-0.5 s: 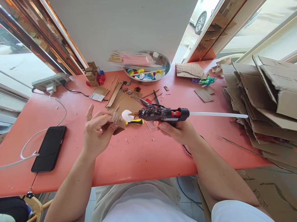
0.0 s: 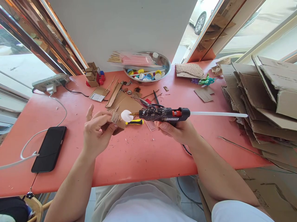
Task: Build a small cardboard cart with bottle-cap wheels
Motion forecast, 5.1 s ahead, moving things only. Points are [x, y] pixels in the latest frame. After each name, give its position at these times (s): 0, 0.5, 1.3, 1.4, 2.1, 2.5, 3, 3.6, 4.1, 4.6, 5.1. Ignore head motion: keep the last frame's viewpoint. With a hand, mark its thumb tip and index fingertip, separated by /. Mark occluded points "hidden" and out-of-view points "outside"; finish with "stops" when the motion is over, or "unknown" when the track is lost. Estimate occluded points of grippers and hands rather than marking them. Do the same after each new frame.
black hot glue gun: [162, 113] [163, 113] [162, 114] [166, 113] [183, 105] [180, 110] [183, 111] stops
cardboard cart with white bottle-cap wheels: [116, 120] [116, 120] [114, 118] [119, 119] [137, 126] [137, 127] [134, 127] [135, 127] [134, 130] [134, 131] [135, 133]
left hand: [114, 120]/[112, 128] [113, 120]/[114, 128] [113, 119]/[111, 128] [115, 119]/[113, 128] [133, 126]/[135, 133] [133, 130]/[137, 132] [123, 129]/[127, 116] [121, 128]/[126, 123] [123, 133]/[126, 126] [128, 130]/[131, 122] [129, 131]/[134, 124]
right hand: [155, 125]/[161, 130] [155, 124]/[161, 130] [157, 125]/[159, 129] [165, 125]/[158, 128] [178, 112]/[183, 107] [186, 107]/[180, 97] [147, 132]/[148, 123] [144, 131]/[141, 127] [142, 135]/[142, 130] [137, 132]/[135, 127] [137, 133]/[136, 130]

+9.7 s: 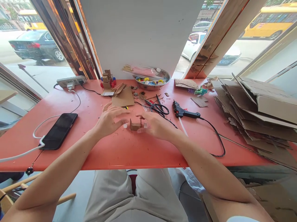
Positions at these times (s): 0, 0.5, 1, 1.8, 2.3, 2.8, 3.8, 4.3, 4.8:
large cardboard sheet with torn edge: [123, 97] [123, 97] [123, 97] [123, 97] [120, 94] [125, 93] [142, 92] stops
small cardboard piece with white label: [108, 93] [109, 93] [101, 86] [99, 94] stops
left hand: [127, 118]/[129, 113] [108, 97]/[109, 91] [95, 87]/[98, 85] [116, 100]/[109, 96] [120, 92]/[112, 89] unknown
right hand: [134, 129]/[132, 118] [137, 122]/[134, 113] [137, 123]/[134, 114] [136, 122]/[134, 114] [134, 121]/[133, 113] [142, 110]/[141, 101] [145, 109]/[146, 110] [148, 107]/[152, 110] [149, 109]/[150, 108]

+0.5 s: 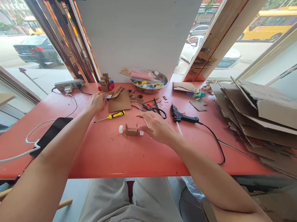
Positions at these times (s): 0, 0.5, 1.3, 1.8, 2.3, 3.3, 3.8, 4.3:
large cardboard sheet with torn edge: [120, 101] [120, 101] [120, 101] [116, 97] [121, 97] [136, 97] stops
small cardboard piece with white label: [107, 96] [98, 89] [96, 97] stops
left hand: [105, 100]/[106, 94] [92, 91]/[95, 89] [113, 103]/[107, 99] [118, 95]/[109, 92] unknown
right hand: [132, 127]/[130, 117] [132, 128]/[130, 118] [132, 127]/[130, 118] [130, 126]/[129, 117] [138, 114]/[138, 105] [140, 113]/[142, 115] [144, 111]/[148, 114] [145, 113]/[146, 112]

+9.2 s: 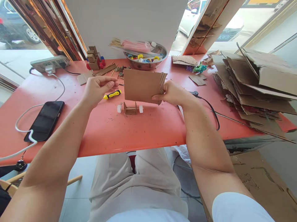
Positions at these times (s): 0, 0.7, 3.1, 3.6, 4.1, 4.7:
large cardboard sheet with torn edge: [144, 86] [140, 92] [143, 93] [143, 93] [140, 89] [118, 66]
left hand: [117, 84]/[118, 82] [125, 99]/[125, 100] unknown
right hand: [150, 100]/[156, 97] [150, 103]/[160, 101] [152, 104]/[147, 96] [151, 104]/[151, 99] [149, 101]/[160, 99] [150, 77]/[151, 75]

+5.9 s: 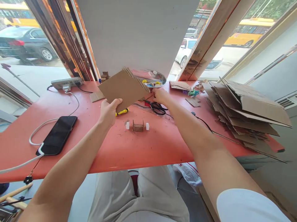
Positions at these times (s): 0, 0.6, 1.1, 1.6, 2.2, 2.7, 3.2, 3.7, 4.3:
large cardboard sheet with torn edge: [124, 89] [125, 90] [131, 90] [131, 90] [131, 90] [114, 79] [103, 137] [111, 150] [116, 146]
black pen: hidden [173, 80] [154, 117] [152, 118] [150, 119] [165, 102] [147, 118] [154, 110] [152, 111]
left hand: [120, 99]/[118, 97] [123, 100]/[122, 99] [128, 103]/[124, 106] [130, 104]/[119, 109] [129, 104]/[119, 108] [114, 92]/[108, 92] [98, 139]/[86, 132] [103, 149]/[92, 133] [100, 156]/[98, 144]
right hand: [151, 99]/[148, 98] [160, 79]/[155, 77] [143, 113]/[141, 117] [138, 113]/[138, 118] [136, 115]/[137, 119] [153, 97]/[148, 104] [135, 125]/[136, 117] [149, 111]/[148, 108] [149, 103]/[146, 104]

